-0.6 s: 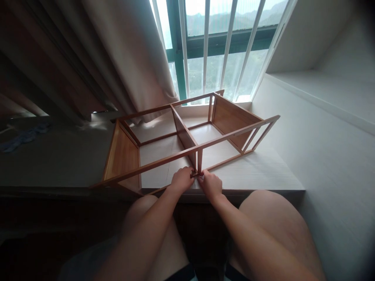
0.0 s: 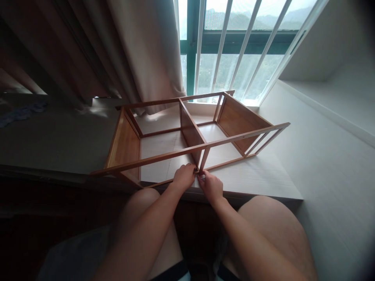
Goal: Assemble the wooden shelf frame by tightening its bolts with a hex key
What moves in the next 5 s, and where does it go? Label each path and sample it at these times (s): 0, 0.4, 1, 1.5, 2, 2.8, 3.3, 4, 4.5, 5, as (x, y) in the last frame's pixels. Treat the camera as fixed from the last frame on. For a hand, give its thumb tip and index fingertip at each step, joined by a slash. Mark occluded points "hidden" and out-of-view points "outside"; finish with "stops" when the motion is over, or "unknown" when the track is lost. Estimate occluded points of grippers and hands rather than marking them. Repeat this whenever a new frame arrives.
small metal hex key: (200, 174) (202, 174) (201, 173) (202, 173) (201, 174) (206, 172) (204, 179) hidden hidden (203, 186)
left hand: (194, 174)/(196, 171) (195, 175)/(196, 170) (196, 174)/(196, 170) (195, 173)/(196, 169) (194, 173)/(196, 169) (195, 173)/(195, 169) (196, 163)/(193, 157) (202, 157)/(195, 155) (200, 162)/(196, 158) (202, 166)/(198, 162)
right hand: (200, 177)/(202, 176) (203, 176)/(204, 175) (203, 175)/(205, 169) (202, 175)/(203, 174) (202, 176)/(202, 174) (208, 177)/(208, 172) (205, 180)/(205, 184) (205, 190)/(205, 192) (209, 194)/(208, 187) (203, 188)/(205, 183)

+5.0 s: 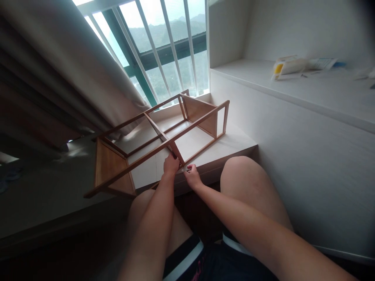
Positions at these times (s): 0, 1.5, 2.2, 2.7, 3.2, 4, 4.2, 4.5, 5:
left hand: (179, 155)/(176, 155) (183, 170)/(180, 164) (184, 174)/(182, 166) stops
right hand: (186, 172)/(188, 167) (188, 176)/(188, 177) (187, 173)/(187, 176) (188, 170)/(186, 178) (189, 180)/(188, 178) (189, 179)/(189, 183) (189, 177)/(188, 181) (188, 176)/(188, 181) (188, 173)/(184, 179)

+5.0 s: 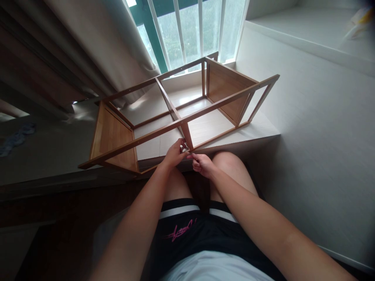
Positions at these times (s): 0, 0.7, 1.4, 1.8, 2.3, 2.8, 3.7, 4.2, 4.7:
right hand: (192, 153)/(187, 159) (191, 160)/(188, 157) (193, 155)/(192, 157) stops

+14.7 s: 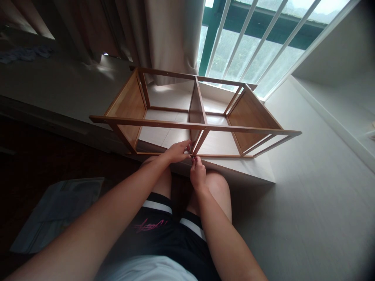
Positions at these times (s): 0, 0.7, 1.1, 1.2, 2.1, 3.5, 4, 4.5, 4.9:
small metal hex key: (194, 158) (193, 158) (192, 160) (192, 161) (191, 164) (177, 186) hidden hidden hidden
left hand: (191, 157)/(192, 148) (190, 157)/(192, 148) (190, 157)/(192, 148) (190, 157)/(192, 148) (117, 238)/(113, 241) (58, 269)/(74, 247) (123, 224)/(122, 220) (146, 183)/(143, 182) (172, 155)/(174, 157)
right hand: (193, 161)/(193, 161) (192, 161)/(193, 162) (193, 159)/(190, 162) (193, 160)/(191, 162) (193, 162)/(190, 165) (177, 187)/(179, 190) (207, 224)/(202, 220) (225, 228)/(219, 217) (216, 169)/(215, 173)

